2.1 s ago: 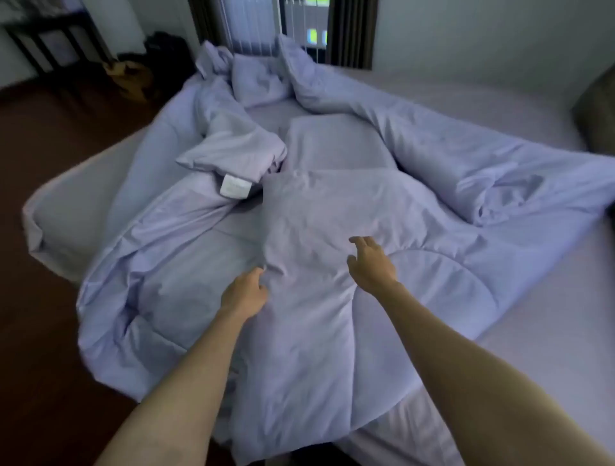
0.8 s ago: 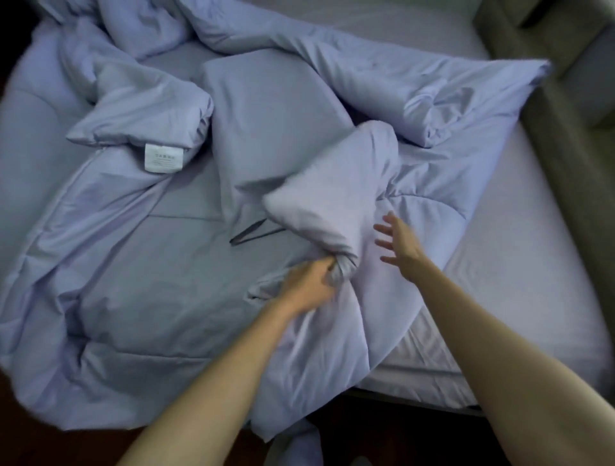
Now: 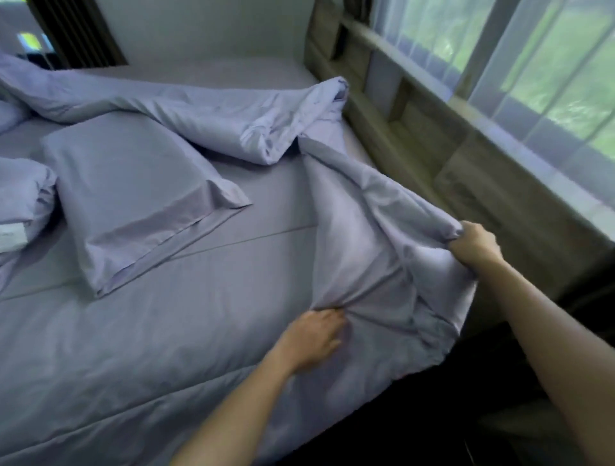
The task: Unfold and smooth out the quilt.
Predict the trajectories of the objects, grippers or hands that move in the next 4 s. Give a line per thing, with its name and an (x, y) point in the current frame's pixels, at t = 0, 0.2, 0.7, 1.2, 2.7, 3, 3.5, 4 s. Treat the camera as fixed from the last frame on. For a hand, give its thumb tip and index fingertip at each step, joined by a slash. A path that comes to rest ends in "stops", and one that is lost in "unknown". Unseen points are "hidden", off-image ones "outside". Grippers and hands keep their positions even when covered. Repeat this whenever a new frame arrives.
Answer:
lavender quilt: (211, 269) (279, 261) (292, 235) (194, 257) (194, 257) (133, 256) (68, 255) (11, 243)
left hand: (340, 345)/(341, 330) (338, 314)/(335, 295) (332, 327)/(332, 305) (266, 307)/(256, 284) outside outside outside outside
right hand: (459, 247)/(463, 244) (544, 311)/(550, 311) (486, 342)/(493, 342) (356, 280)/(364, 263) outside outside outside outside

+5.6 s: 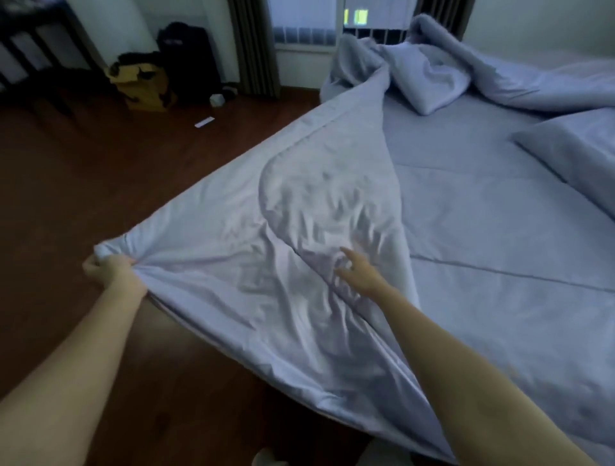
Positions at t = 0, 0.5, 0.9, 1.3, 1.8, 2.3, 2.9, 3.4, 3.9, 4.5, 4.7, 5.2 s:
lavender quilt: (423, 211) (422, 195) (421, 188) (421, 182) (421, 182) (421, 182) (421, 182) (421, 182) (421, 182) (456, 138) (459, 127) (419, 113)
right hand: (328, 278)/(333, 261) (341, 315)/(352, 298) (321, 331)/(322, 308) (291, 243)/(302, 219) (179, 144)/(184, 128) (181, 126)/(200, 110) (263, 36)/(272, 29) (312, 15)/(314, 12) (367, 50)/(369, 56) (397, 61)/(395, 89) (392, 65)/(397, 78) (360, 44)/(368, 42)

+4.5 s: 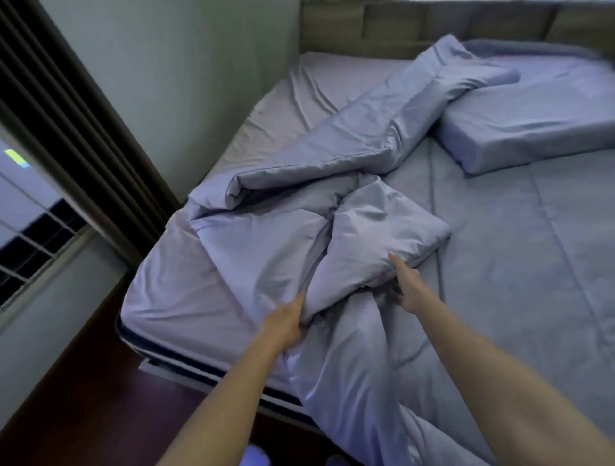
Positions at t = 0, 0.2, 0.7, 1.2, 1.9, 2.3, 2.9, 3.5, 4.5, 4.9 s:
lavender quilt: (442, 221) (437, 213) (442, 248) (408, 257) (264, 311) (223, 301) (250, 245) (253, 192) (257, 164) (283, 159)
left hand: (302, 328)/(301, 294) (284, 350)/(288, 339) (329, 248)/(318, 210) (182, 274)/(186, 241) outside (4, 404)/(14, 384) (73, 281)/(98, 261) (157, 232)/(178, 230) (183, 175)/(199, 176) (238, 153)/(249, 155)
right hand: (387, 249)/(394, 267) (366, 258)/(373, 259) (276, 309)/(277, 288) (305, 385)/(330, 366) (236, 399)/(251, 377) (171, 394)/(197, 367) (168, 295)/(192, 279) (221, 253)/(235, 253) (191, 214)/(213, 221) (234, 160)/(254, 166)

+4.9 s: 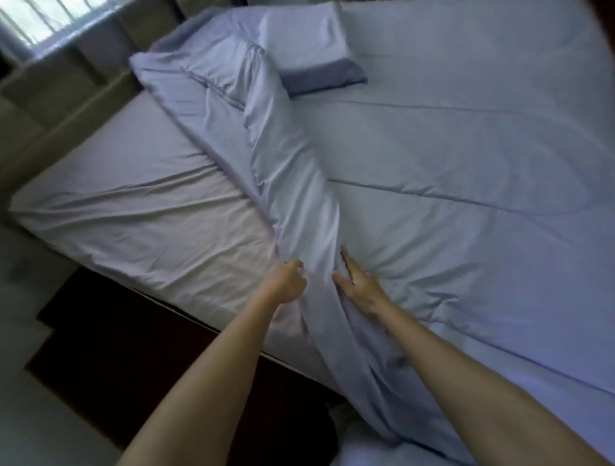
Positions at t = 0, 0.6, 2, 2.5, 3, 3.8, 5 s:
lavender quilt: (413, 163) (375, 158) (175, 195) (186, 156) (121, 161) (125, 149) (101, 151)
left hand: (297, 276)/(296, 265) (269, 203)/(264, 187) (103, 291)/(106, 274) (117, 211)/(129, 222) (55, 294)/(65, 293) (66, 188)/(78, 185) (16, 169)/(19, 166)
right hand: (331, 272)/(341, 248) (304, 240)/(336, 218) (117, 330)/(116, 327) (138, 352)/(139, 343) (135, 264)/(143, 261) (79, 188)/(75, 182) (70, 194)/(97, 186)

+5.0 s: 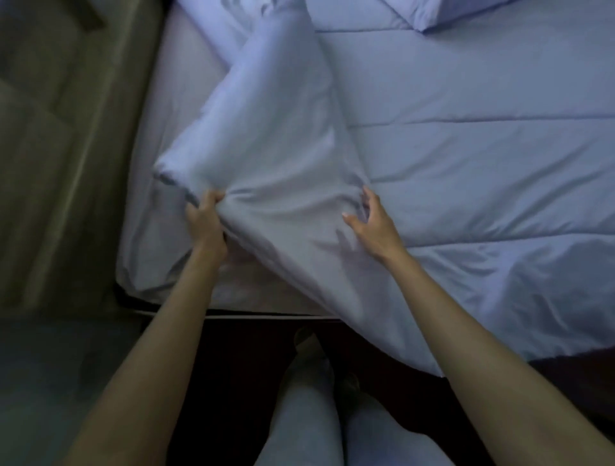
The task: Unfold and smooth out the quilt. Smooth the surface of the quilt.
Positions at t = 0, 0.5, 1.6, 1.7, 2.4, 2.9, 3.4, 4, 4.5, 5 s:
lavender quilt: (413, 135) (324, 145) (286, 158) (290, 146) (327, 144) (358, 156) stops
left hand: (212, 205)/(211, 199) (152, 396)/(139, 390) (118, 249)/(110, 250) (117, 250)/(106, 248) (226, 227)/(215, 214) (285, 180)/(269, 164) (259, 174)/(240, 161) (224, 226)/(205, 217) (324, 244)/(310, 227) (434, 183)/(410, 170)
right hand: (337, 221)/(358, 195) (266, 321)/(265, 289) (235, 269)/(244, 238) (235, 268)/(244, 240) (352, 207)/(361, 190) (413, 173)/(424, 159) (473, 182)/(483, 168) (326, 278)/(314, 260) (532, 241)/(535, 223) outside

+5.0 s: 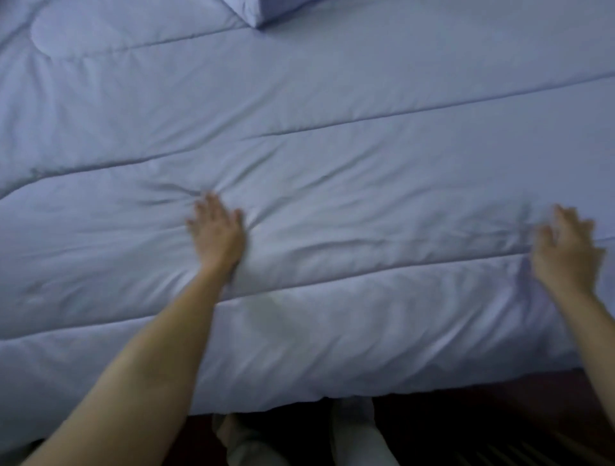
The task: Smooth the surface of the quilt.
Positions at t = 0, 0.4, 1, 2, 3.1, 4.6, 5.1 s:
left hand: (245, 214)/(220, 200) (399, 241)/(387, 217) (322, 223)/(302, 205) (562, 234)/(526, 212) outside outside outside
right hand: (539, 225)/(548, 215) (451, 214)/(447, 193) (541, 192)/(548, 174) outside outside outside outside

